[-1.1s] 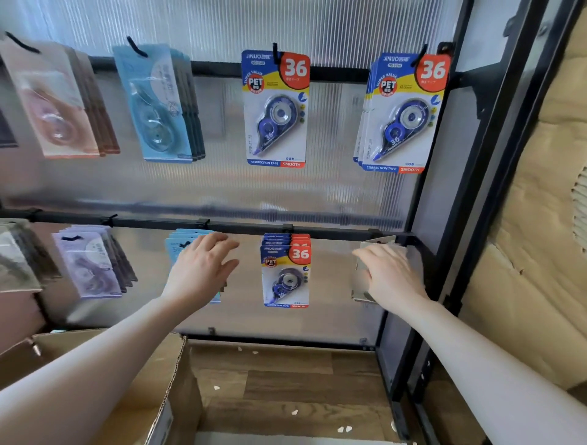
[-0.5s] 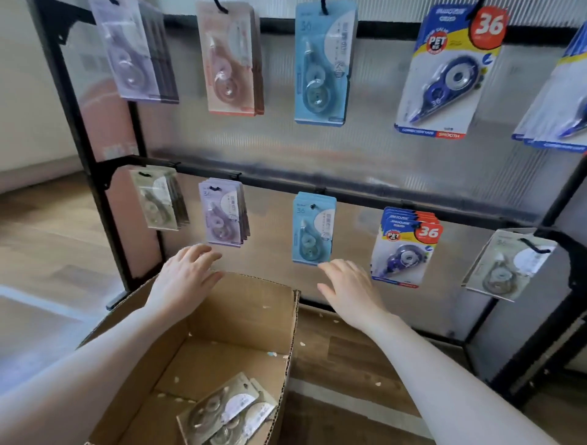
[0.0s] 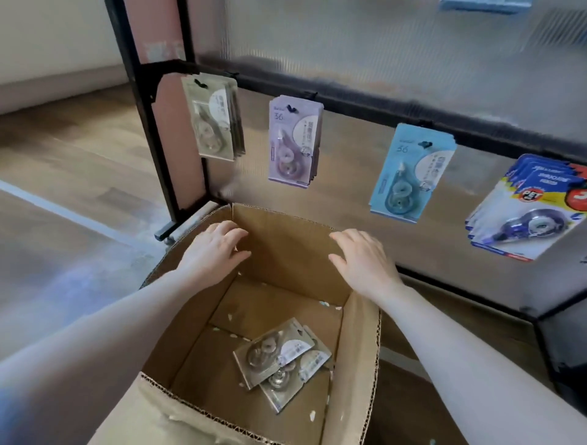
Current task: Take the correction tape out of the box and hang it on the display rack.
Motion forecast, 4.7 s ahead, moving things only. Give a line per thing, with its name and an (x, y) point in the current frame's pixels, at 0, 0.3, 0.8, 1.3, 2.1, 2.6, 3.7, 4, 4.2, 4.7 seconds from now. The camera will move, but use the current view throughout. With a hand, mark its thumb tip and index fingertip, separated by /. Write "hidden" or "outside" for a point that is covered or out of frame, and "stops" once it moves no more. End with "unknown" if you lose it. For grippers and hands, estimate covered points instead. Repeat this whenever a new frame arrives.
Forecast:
gray-green correction tape pack: (272, 352) (272, 352) (272, 352) (258, 367) (222, 313) (226, 313) (226, 311) (224, 312) (224, 313) (241, 271)
gray-green correction tape pack: (295, 374) (295, 374) (295, 374) (295, 374) (295, 374) (295, 374) (295, 374) (280, 370) (286, 344) (319, 278)
left hand: (250, 250)/(246, 229) (271, 290)/(275, 264) (297, 338)/(304, 314) (270, 344)/(267, 326) (231, 286)/(224, 290) (237, 287)/(228, 291) (236, 284)/(228, 287) (233, 285)/(226, 289) (232, 287)/(228, 290) (249, 242)/(242, 245)
right hand: (329, 249)/(329, 228) (335, 259)/(335, 241) (350, 266)/(351, 249) (344, 266)/(346, 250) (335, 274)/(339, 264) (309, 306)/(322, 294) (306, 346)/(316, 334) (291, 336)/(296, 325) (293, 315)/(294, 315) (324, 256)/(327, 259)

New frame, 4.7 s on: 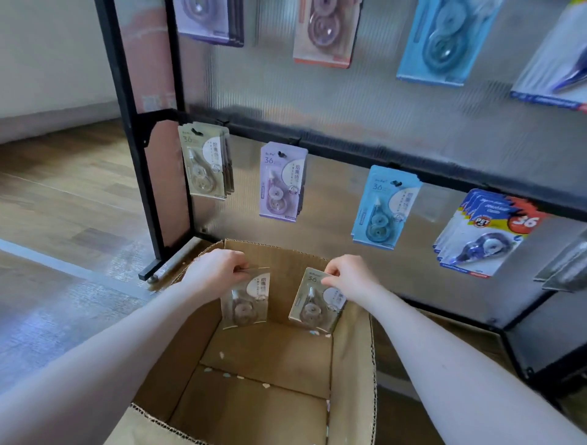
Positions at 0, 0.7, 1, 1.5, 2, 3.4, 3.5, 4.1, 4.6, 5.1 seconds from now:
gray-green correction tape pack: (245, 298) (359, 231) (465, 248) (568, 271) outside outside outside outside outside outside
gray-green correction tape pack: (317, 301) (474, 256) outside outside outside outside outside hidden hidden hidden
left hand: (250, 270)/(244, 273) (362, 190)/(356, 194) (461, 206)/(457, 210) (554, 233)/(561, 235) (569, 245)/outside (582, 251)/(585, 257) outside/(586, 253) outside outside outside
right hand: (321, 279)/(324, 282) (483, 224)/(497, 235) outside outside outside outside outside outside outside outside

